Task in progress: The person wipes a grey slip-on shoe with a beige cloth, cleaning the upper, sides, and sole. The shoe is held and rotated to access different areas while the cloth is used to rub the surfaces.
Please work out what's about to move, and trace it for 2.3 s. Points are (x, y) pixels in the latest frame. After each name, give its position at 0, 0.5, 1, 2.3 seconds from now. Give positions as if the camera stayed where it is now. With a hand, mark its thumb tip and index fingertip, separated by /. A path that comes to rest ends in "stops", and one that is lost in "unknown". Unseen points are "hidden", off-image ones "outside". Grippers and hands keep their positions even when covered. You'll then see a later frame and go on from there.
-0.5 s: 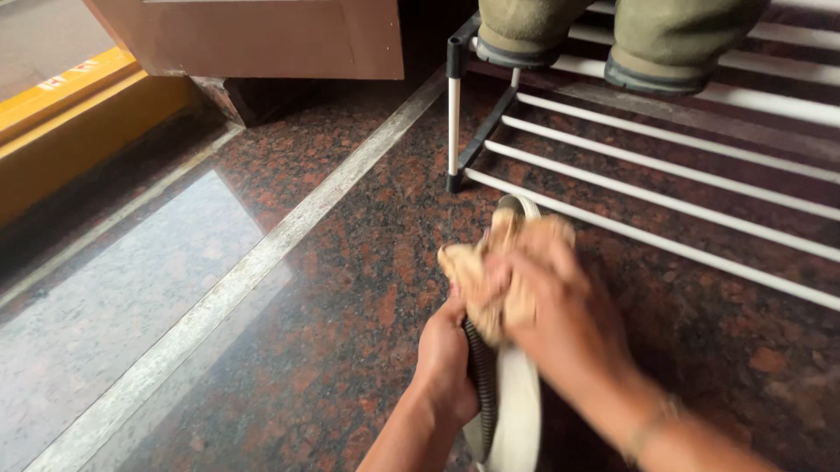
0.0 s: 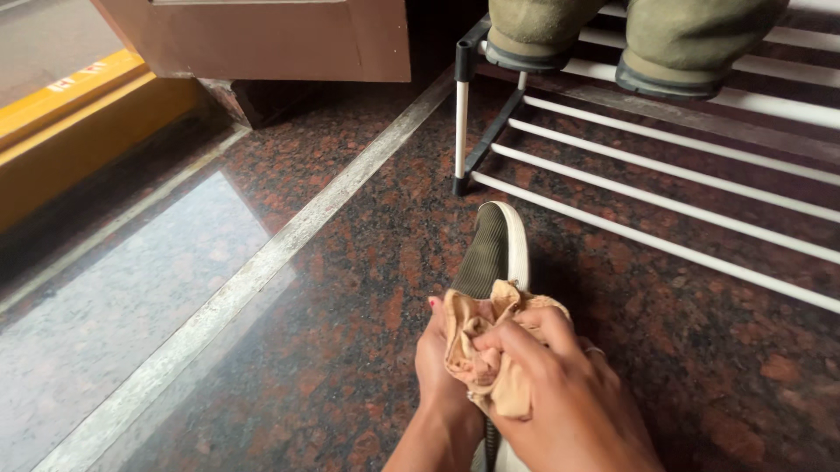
grey slip-on shoe with white sole: (497, 334) (462, 363) (466, 352) (463, 324)
beige cloth: (492, 341) (441, 298) (464, 285) (486, 313)
left hand: (435, 297)/(479, 301) (396, 306)/(440, 288) (412, 301)/(457, 285) (415, 304)/(466, 286)
right hand: (485, 395)/(484, 344) (459, 344)/(437, 269) (492, 322)/(469, 275) (485, 386)/(486, 318)

